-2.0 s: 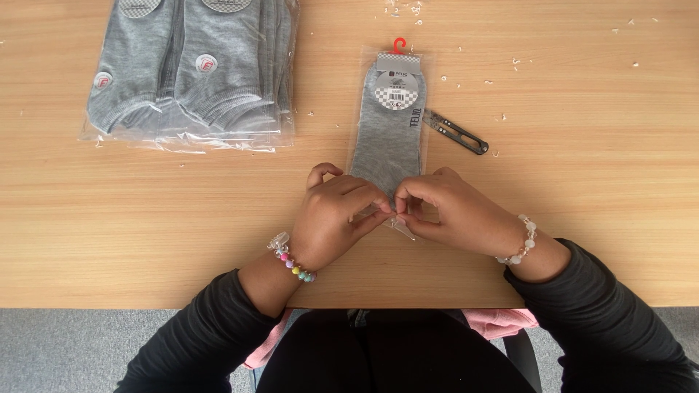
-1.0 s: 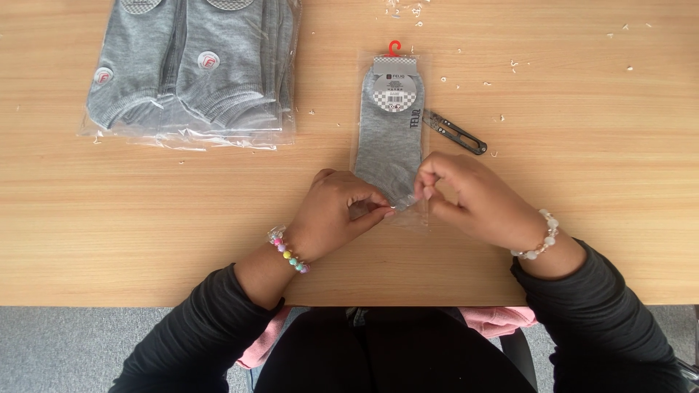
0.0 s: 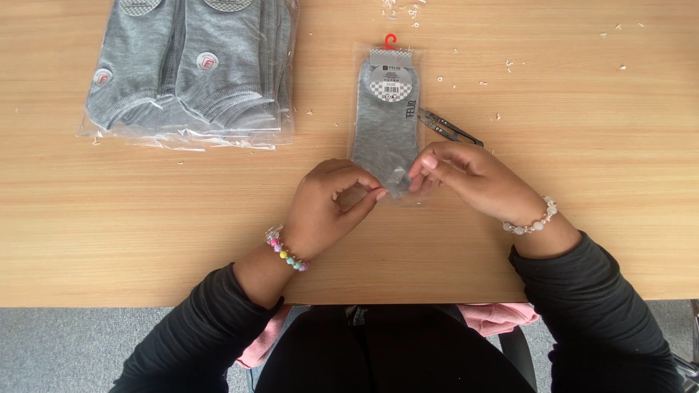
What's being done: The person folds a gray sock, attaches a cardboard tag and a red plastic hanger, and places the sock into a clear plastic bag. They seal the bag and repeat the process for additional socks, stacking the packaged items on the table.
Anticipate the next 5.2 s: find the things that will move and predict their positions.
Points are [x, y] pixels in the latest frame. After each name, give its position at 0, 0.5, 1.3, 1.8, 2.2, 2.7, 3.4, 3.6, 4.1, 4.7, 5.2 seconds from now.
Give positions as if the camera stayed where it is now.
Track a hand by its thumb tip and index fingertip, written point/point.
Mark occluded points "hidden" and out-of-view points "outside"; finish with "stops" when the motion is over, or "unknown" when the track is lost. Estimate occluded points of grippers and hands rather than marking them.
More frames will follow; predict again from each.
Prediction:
packaged pair of gray socks: [387, 127] [388, 125] [384, 117] [375, 116] [375, 116] [376, 121] [411, 101] [370, 105] outside outside outside
left hand: [382, 191]/[383, 189] [378, 184]/[379, 183] [377, 163]/[372, 161] [376, 164]/[370, 161] [377, 163]/[369, 160] [340, 157]/[348, 146] [336, 137]/[347, 132] [375, 141]/[369, 123] [143, 14]/outside outside outside
right hand: [421, 159]/[410, 178] [422, 153]/[410, 178] [410, 170]/[404, 167] [409, 166]/[397, 160] [407, 170]/[396, 145] [402, 168]/[406, 135] [446, 140]/[431, 114] [447, 156]/[424, 134] [418, 166]/[418, 132] [408, 174]/[406, 136] [404, 175]/[403, 136]

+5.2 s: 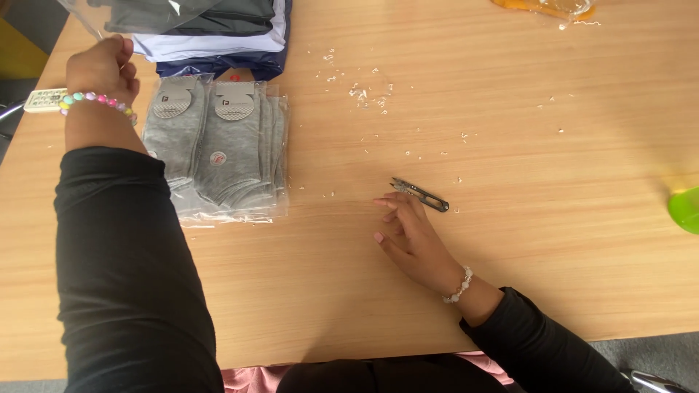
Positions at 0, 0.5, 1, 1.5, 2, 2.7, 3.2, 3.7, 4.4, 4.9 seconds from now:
packaged pair of gray socks: [171, 134] [171, 134] [171, 134] [171, 134] [171, 134] [171, 134] [171, 134] [173, 146] [170, 162] [177, 212]
large clear plastic bag: [120, 13] [204, 51] [348, 116] [489, 159] [466, 166] [449, 177] [460, 167] [451, 168] stops
right hand: [378, 236]/[374, 204] [409, 211]/[417, 173] [581, 174]/[536, 149] [434, 290]/[440, 254] [421, 290]/[415, 242] [413, 263]/[420, 229] [431, 257]/[441, 230] [309, 254]/[301, 233] [209, 177]/[238, 152] [227, 202]/[236, 151]

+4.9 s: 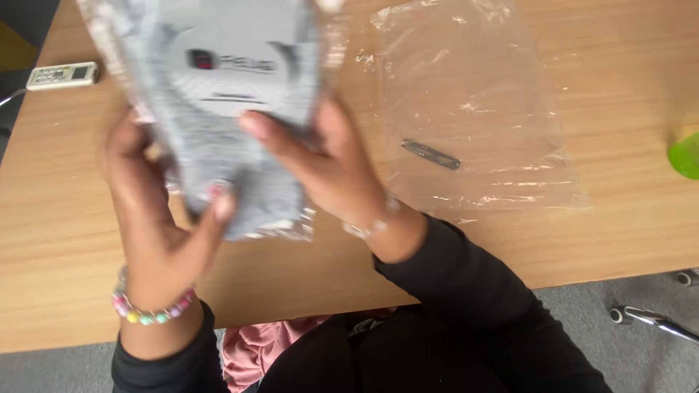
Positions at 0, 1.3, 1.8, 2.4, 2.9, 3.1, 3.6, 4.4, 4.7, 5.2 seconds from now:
packaged pair of gray socks: [232, 120] [504, 193] [473, 85] [414, 60] [420, 63] [415, 73] [408, 66] stops
large clear plastic bag: [472, 109] [495, 123] [494, 122] [475, 127] [469, 129] [464, 132] [468, 131] [467, 146] stops
packaged pair of gray socks: [255, 104] [255, 104] [255, 104] [255, 104] [255, 104] [255, 104] [255, 104] [261, 106] [269, 79] outside
left hand: [205, 189]/[140, 114] [457, 214]/[455, 213] [468, 206]/[471, 211] [481, 231]/[483, 231] [480, 232]/[484, 233] [476, 230]/[476, 228] [480, 233]/[483, 230] [264, 110]/[216, 118] [266, 99]/[240, 82] [518, 311]/[510, 230]
right hand: [265, 128]/[267, 84] [516, 178]/[528, 169] [481, 87]/[477, 88] [440, 51]/[429, 68] [440, 69]/[426, 63] [468, 84]/[449, 83] [428, 86]/[423, 80] [539, 350]/[514, 283] [554, 344]/[538, 266] outside

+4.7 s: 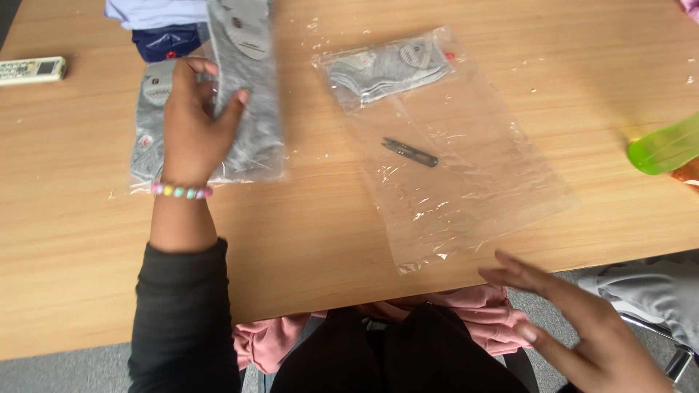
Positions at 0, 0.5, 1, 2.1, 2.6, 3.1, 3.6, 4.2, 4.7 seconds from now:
large clear plastic bag: [442, 147] [442, 147] [444, 141] [444, 130] [446, 133] [447, 128] [441, 125] [420, 132] [420, 132]
packaged pair of gray socks: [247, 76] [663, 301] [528, 302] [389, 79] [391, 73] [387, 71] [387, 65] stops
stack of packaged gray socks: [253, 158] [253, 158] [253, 158] [253, 158] [253, 158] [253, 158] [253, 158] [253, 158] [235, 110]
left hand: [244, 97]/[217, 79] [487, 293]/[479, 219] [444, 236]/[448, 238] [440, 213]/[461, 207] [450, 220]/[464, 219] [447, 222]/[462, 220] [447, 232]/[458, 220] [196, 127]/[177, 104] [212, 142]/[197, 122]
right hand: [522, 327]/[506, 254] [683, 300]/outside [522, 268]/[503, 239] [424, 75]/[419, 75] [407, 84]/[402, 85] [397, 82]/[393, 94] [393, 83]/[395, 82] [389, 207]/[384, 170] [247, 96]/[287, 105]

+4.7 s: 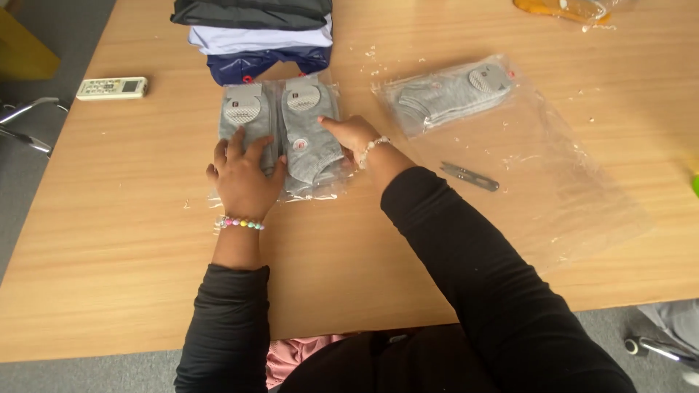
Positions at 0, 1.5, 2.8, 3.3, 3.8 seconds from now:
large clear plastic bag: [508, 158] [508, 158] [508, 158] [520, 176] [534, 179]
stack of packaged gray socks: [311, 133] [489, 106] [419, 215] outside [642, 330]
left hand: [283, 162]/[271, 142] [354, 155]/[355, 116] [392, 261]/[390, 208] [509, 271]/[521, 270] [539, 253]/[541, 234]
right hand: [316, 119]/[346, 127] [528, 82]/[521, 94] [439, 245]/[451, 217] outside/[689, 380] [629, 308]/[595, 280]

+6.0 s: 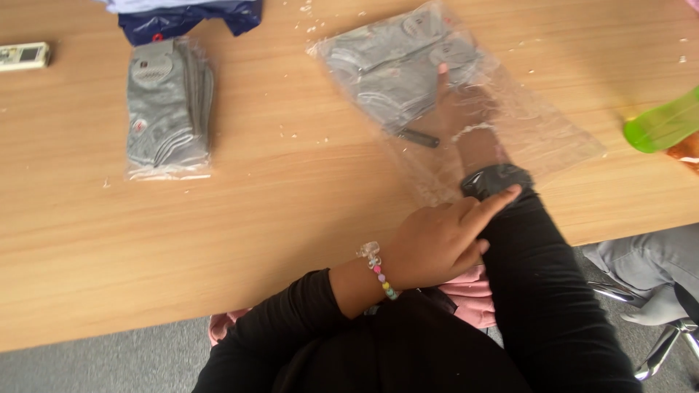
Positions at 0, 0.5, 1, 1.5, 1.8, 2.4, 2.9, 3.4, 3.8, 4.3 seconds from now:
large clear plastic bag: [448, 109] [448, 120] [448, 120] [448, 120] [448, 120] [456, 123] [460, 110] [473, 119] [462, 113] [449, 105]
stack of packaged gray socks: [417, 85] [435, 84] stops
stack of packaged gray socks: [169, 107] [169, 107] [193, 117] [394, 175] [465, 180] [622, 320] [536, 255] [542, 239] [497, 162] [448, 127]
left hand: [483, 243]/[512, 192] [125, 86]/[79, 106] [199, 122]/[185, 122] [367, 211]/[356, 133] [446, 230]/[428, 153] [468, 235]/[492, 195] [492, 196]/[506, 174] [503, 198]/[532, 172] [478, 210]/[528, 175] [482, 215]/[533, 195]
right hand: [443, 79]/[452, 71] [522, 354]/[487, 300] [458, 324]/[423, 257] [408, 192]/[398, 151] [467, 192]/[484, 157] [650, 331]/[626, 317] [546, 229]/[524, 220] [545, 195]/[522, 210] [505, 142]/[502, 159] [473, 108]/[516, 130]

